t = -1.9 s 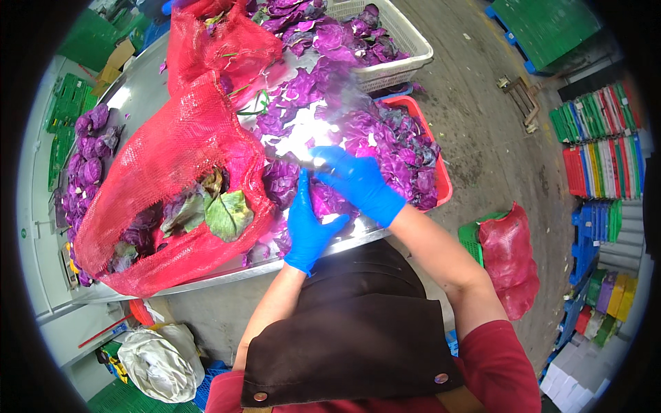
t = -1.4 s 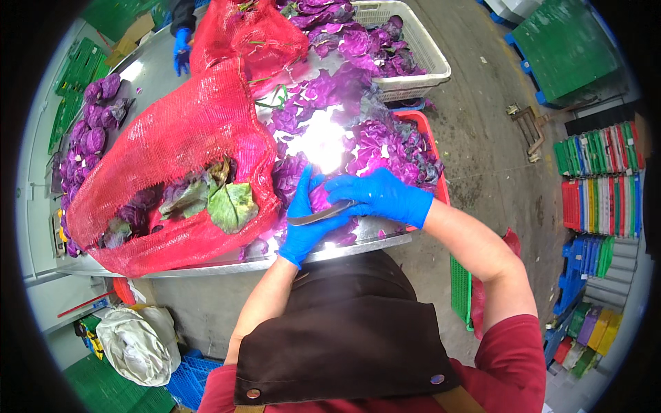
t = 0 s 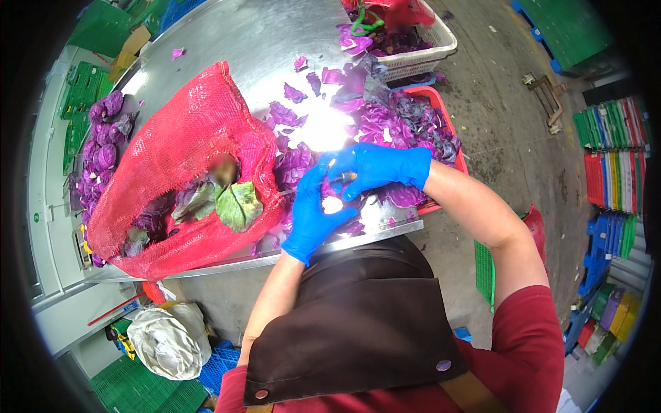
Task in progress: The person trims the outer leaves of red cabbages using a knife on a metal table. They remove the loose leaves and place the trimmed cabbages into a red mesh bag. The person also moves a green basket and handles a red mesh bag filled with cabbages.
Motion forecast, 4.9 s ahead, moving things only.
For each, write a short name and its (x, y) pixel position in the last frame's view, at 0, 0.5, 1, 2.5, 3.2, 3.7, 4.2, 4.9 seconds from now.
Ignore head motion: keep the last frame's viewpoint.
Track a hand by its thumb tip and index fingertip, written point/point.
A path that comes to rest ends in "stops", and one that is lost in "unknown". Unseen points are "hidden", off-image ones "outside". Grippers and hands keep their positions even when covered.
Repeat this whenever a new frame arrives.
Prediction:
curved knife with wooden handle: (339, 180) (359, 181) (391, 159) (347, 165) (310, 154) (257, 193) (267, 197) hidden
red cabbage: (335, 196) (342, 195) (340, 197) (307, 198) (267, 225) (235, 199) (261, 207) (152, 253)
left hand: (353, 210)/(326, 165) (350, 217)/(326, 170) (347, 221)/(321, 175) (299, 209)/(273, 182) (267, 246)/(267, 181) (224, 178)/(260, 169) (246, 183)/(275, 177) (172, 253)/(167, 232)
right hand: (345, 195)/(325, 177) (354, 204)/(346, 168) (373, 183)/(369, 168) (342, 174)/(340, 162) (294, 169)/(300, 140) (254, 200)/(247, 173) (277, 193)/(274, 180) (352, 166)/(348, 166)

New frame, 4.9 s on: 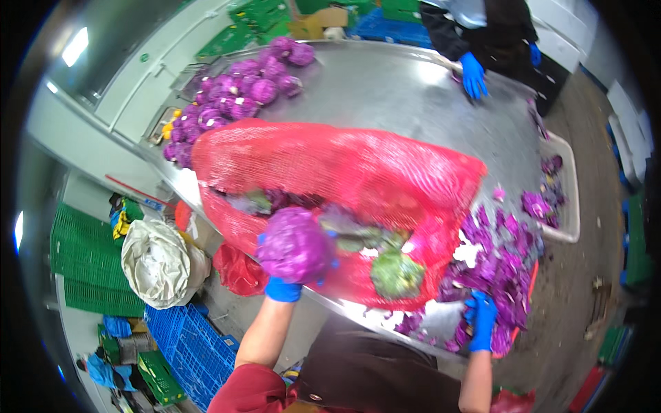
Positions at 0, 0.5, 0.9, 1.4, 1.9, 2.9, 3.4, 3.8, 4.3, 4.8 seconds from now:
curved knife with wooden handle: hidden hidden hidden hidden (399, 258) (330, 187) (347, 229) (449, 333) (425, 298) (466, 278)
red cabbage: (295, 245) (179, 166) (199, 135) (185, 154) stops
red cabbage: hidden hidden hidden hidden hidden (319, 220) (323, 229) (444, 305) (422, 270) (434, 282)
left hand: (302, 254)/(310, 230) (168, 176)/(179, 166) (185, 142)/(198, 137) (164, 120)/(177, 108) (253, 187)/(266, 193) (310, 217)/(305, 195) (300, 237)/(300, 209) (400, 326)/(419, 281) (430, 288)/(432, 252) (440, 304)/(444, 268)
right hand: (478, 296)/(474, 293) (523, 278)/(517, 282) (506, 269)/(506, 270) (494, 289)/(495, 290) (391, 251)/(399, 236) (318, 202)/(333, 192) (333, 245)/(358, 218) (463, 301)/(446, 297) (442, 276)/(426, 286) (452, 287)/(459, 278)

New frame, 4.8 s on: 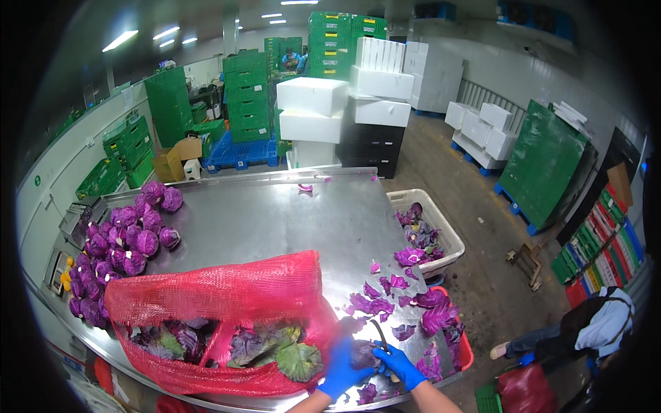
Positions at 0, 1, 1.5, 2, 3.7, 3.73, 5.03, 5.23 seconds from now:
curved knife with wooden handle: (382, 339) (386, 375) (378, 373) hidden (381, 349) (378, 348) (399, 351) (403, 352)
red cabbage: (358, 356) (356, 361) (356, 362) (365, 365) (373, 362) (371, 361) (384, 362) (384, 360)
left hand: (375, 366)/(359, 342) (360, 374)/(337, 346) (364, 373)/(340, 345) (371, 378)/(350, 347) (382, 374)/(362, 342) (381, 374)/(361, 342) (378, 379)/(379, 340) (386, 372)/(367, 340)
right hand: (376, 351)/(376, 342) (383, 375)/(383, 372) (379, 375)/(383, 375) (380, 370)/(383, 353) (383, 358)/(383, 346) (381, 358)/(383, 345) (409, 342)/(415, 329) (397, 361)/(400, 344)

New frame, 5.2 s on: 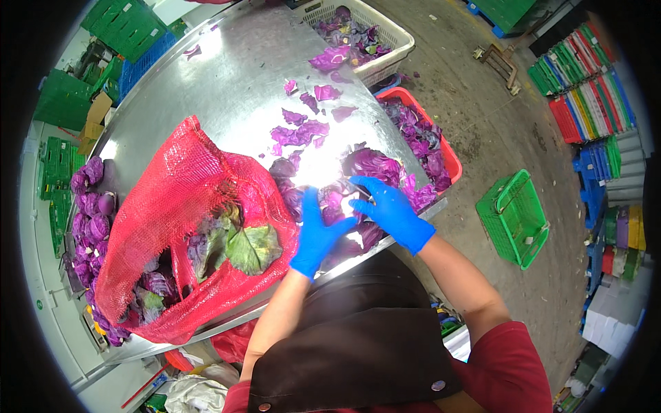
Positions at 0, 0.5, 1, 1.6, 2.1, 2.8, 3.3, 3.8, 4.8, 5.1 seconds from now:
curved knife with wooden handle: (356, 188) (373, 152) (338, 193) (360, 173) (353, 187) (318, 194) (349, 172) (339, 186) (357, 163) (371, 168)
left hand: (348, 219)/(309, 183) (342, 216)/(304, 185) (361, 215)/(326, 174) (344, 224)/(303, 187) (350, 219)/(304, 189) (350, 219)/(309, 184) (350, 231)/(316, 181) (352, 218)/(309, 181) (351, 222)/(312, 176) (338, 234)/(321, 180)
right hand: (351, 204)/(350, 177) (367, 163)/(374, 150) (349, 206)/(359, 174) (357, 174)/(366, 175) (352, 189)/(357, 180) (335, 208)/(341, 181) (340, 187)/(346, 178) (341, 207)/(346, 190) (354, 171)/(367, 167) (355, 179)/(367, 157)

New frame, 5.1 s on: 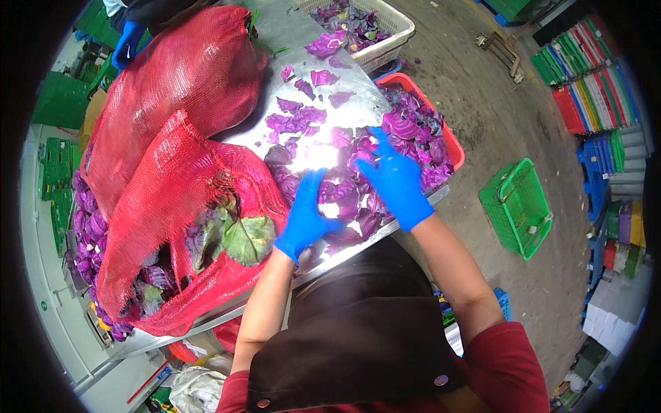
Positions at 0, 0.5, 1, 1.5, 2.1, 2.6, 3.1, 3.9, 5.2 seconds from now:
curved knife with wooden handle: (372, 155) (358, 166) (343, 149) (327, 181) (368, 149) (350, 167) (334, 181) (388, 147) (339, 178)
red cabbage: (337, 196) (335, 180) (341, 185) (329, 187) (329, 187) (338, 191) (328, 188) (318, 190) (319, 200)
left hand: (338, 222)/(320, 167) (354, 194)/(310, 155) (354, 200)/(320, 164) (345, 200)/(308, 162) (338, 205)/(308, 162) (344, 211)/(320, 164) (337, 204)/(310, 165) (323, 201)/(293, 172) (331, 218)/(292, 183)
right hand: (356, 166)/(368, 143) (355, 180)/(362, 153) (346, 160)/(348, 142) (341, 193)/(333, 167) (352, 173)/(358, 152) (354, 183)/(357, 170) (341, 195)/(344, 177) (368, 164)/(367, 167) (336, 188)/(338, 174)

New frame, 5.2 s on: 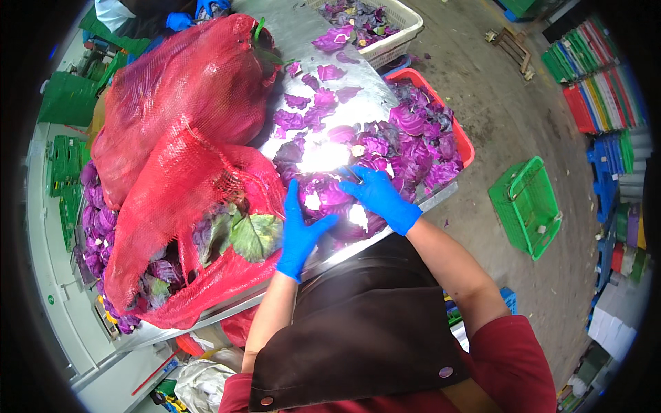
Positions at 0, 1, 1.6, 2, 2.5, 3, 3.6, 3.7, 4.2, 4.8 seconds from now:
curved knife with wooden handle: (343, 176) (318, 177) (297, 176) (335, 151) (332, 168) (348, 157) (347, 159) (299, 191) (291, 204) (395, 126)
red cabbage: (323, 197) (321, 195) (324, 197) (318, 203) (318, 200) (287, 209) (287, 208) (293, 207) (304, 215) (300, 210)
left hand: (335, 216)/(296, 180) (339, 207)/(295, 176) (341, 216)/(299, 175) (333, 224)/(293, 183) (331, 219)/(293, 176) (302, 227)/(271, 187) (251, 205)/(284, 184) (254, 202)/(289, 181) (278, 200)/(291, 189) (254, 212)/(284, 192)
right hand: (340, 185)/(342, 171) (322, 198)/(321, 175) (316, 186)/(316, 171) (335, 166)/(331, 149) (334, 183)/(331, 159) (340, 165)/(340, 153) (329, 177)/(327, 159) (310, 200)/(307, 172) (309, 220)/(310, 190) (370, 138)/(364, 148)

